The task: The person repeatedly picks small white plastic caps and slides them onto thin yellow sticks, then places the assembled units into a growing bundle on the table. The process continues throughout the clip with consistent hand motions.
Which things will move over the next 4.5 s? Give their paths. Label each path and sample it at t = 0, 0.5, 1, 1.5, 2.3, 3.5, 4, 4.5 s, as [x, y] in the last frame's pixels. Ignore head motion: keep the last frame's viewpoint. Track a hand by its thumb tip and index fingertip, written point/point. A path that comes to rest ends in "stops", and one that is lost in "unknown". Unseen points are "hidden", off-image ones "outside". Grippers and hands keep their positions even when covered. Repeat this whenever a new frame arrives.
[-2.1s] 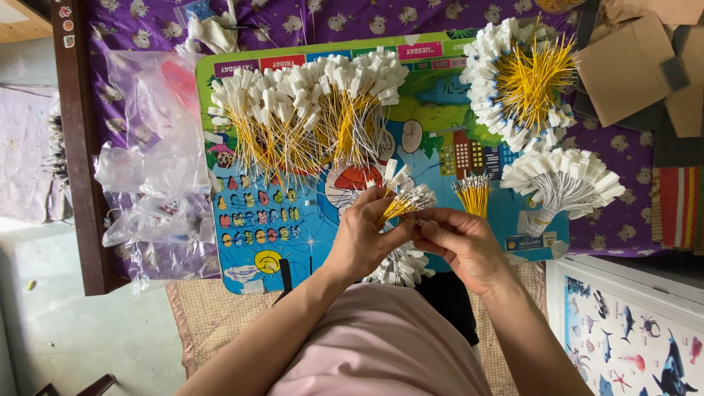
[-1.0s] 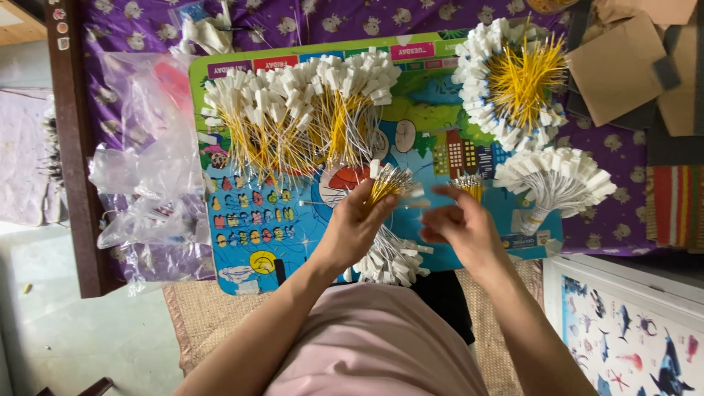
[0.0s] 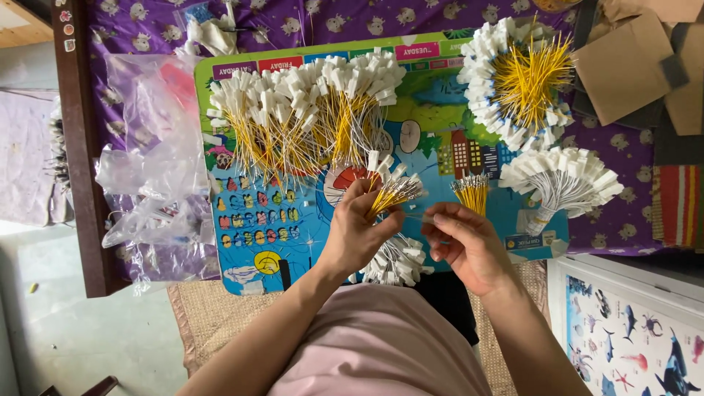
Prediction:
white wire with plastic cap: hidden hidden hidden hidden hidden [410, 229] [415, 207] [415, 210]
right hand: [437, 220]/[428, 211] [437, 222]/[422, 217] [431, 221]/[419, 213] [432, 219]/[417, 217] [424, 218]/[414, 214] [419, 230]/[415, 231] [427, 213]/[420, 213] [426, 215]/[416, 213]

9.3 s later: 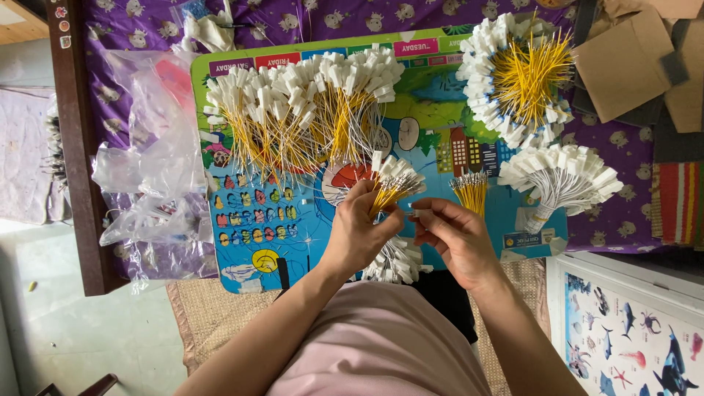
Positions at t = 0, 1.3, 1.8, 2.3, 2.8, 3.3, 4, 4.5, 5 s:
white wire with plastic cap: hidden [423, 248] [425, 215] [415, 221] hidden hidden hidden hidden hidden
white wire with plastic cap: hidden hidden hidden hidden hidden hidden [435, 203] [440, 203] [447, 224]
right hand: [424, 215]/[415, 205] [425, 252]/[426, 248] [436, 214]/[428, 212] [422, 215]/[414, 220] [425, 226]/[431, 220] [421, 262]/[426, 263] [426, 214]/[426, 227] [429, 236]/[419, 207] [458, 218]/[454, 211]

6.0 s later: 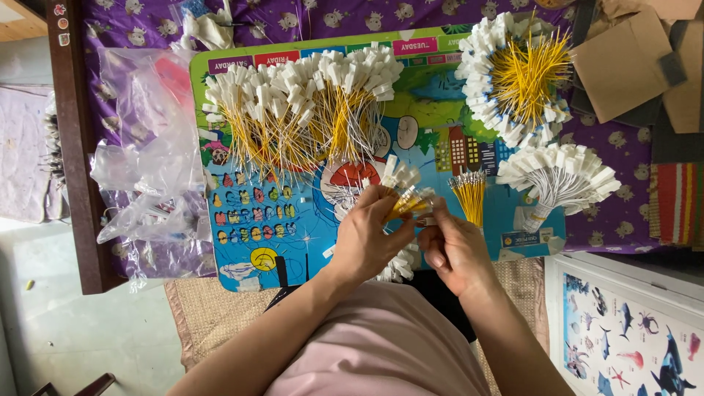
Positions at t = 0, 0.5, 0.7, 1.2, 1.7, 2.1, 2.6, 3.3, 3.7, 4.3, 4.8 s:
bundle of yellow wires with white caps: [404, 198] [404, 202] [406, 203] [386, 180] [379, 181] [381, 184] [393, 191] [395, 190] [384, 181] stops
white wire with plastic cap: hidden hidden hidden hidden [404, 261] [410, 230] [435, 215] [421, 213] hidden hidden hidden
left hand: [413, 221]/[405, 221] [413, 219]/[405, 220] [410, 222]/[406, 218] [393, 196]/[379, 210] [388, 201]/[378, 209] [389, 201]/[380, 210] [403, 216]/[395, 219] [405, 214]/[398, 218] [393, 195]/[385, 209] [393, 211]/[389, 211] [392, 212]/[389, 213]
right hand: [438, 198]/[422, 223] [426, 204]/[416, 223] [427, 204]/[418, 224] [411, 262]/[410, 259] [387, 271]/[402, 268] [417, 243]/[423, 226] [435, 225]/[437, 200] [416, 220]/[419, 198] [406, 233]/[407, 225] [421, 209]/[413, 203] [429, 209]/[419, 203]

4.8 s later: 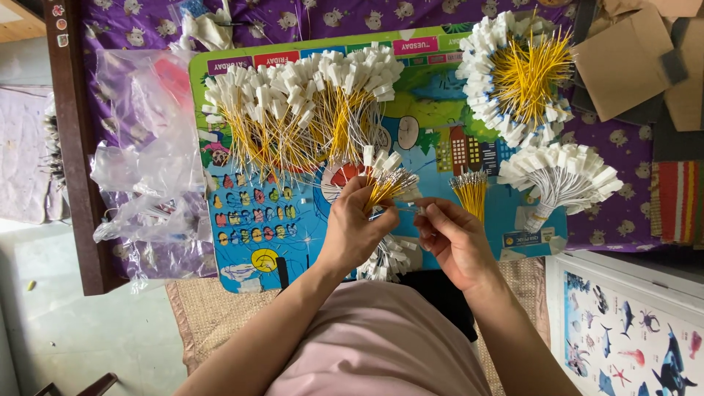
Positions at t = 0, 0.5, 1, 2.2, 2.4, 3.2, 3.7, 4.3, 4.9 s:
white wire with plastic cap: hidden hidden hidden [418, 208] [414, 209] [405, 199] hidden hidden hidden
white wire with plastic cap: hidden hidden hidden hidden hidden hidden [389, 237] [407, 204] [422, 213]
left hand: [392, 213]/[390, 214] [404, 216]/[399, 217] [390, 191]/[377, 211] [394, 223]/[393, 222] [394, 221]/[392, 220] [401, 206]/[384, 212] [387, 203]/[381, 208] [394, 209]/[390, 210] [393, 213]/[390, 212]
right hand: [430, 210]/[420, 203] [417, 213]/[411, 205] [407, 226]/[418, 224] [432, 206]/[420, 208] [424, 206]/[415, 212] [412, 197]/[403, 203] [401, 241]/[398, 232] [416, 211]/[412, 211] [433, 198]/[420, 210]

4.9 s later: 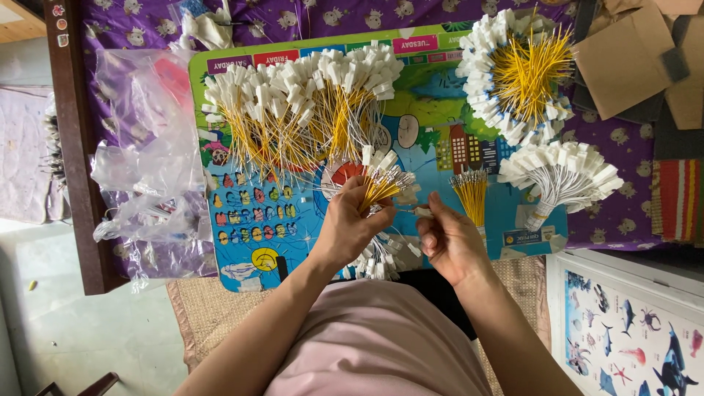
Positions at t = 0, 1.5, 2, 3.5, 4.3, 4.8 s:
right hand: [433, 196]/[420, 208] [424, 213]/[420, 206] [426, 212]/[418, 210] [413, 214]/[407, 215] [420, 210]/[410, 203] [414, 208]/[405, 204]

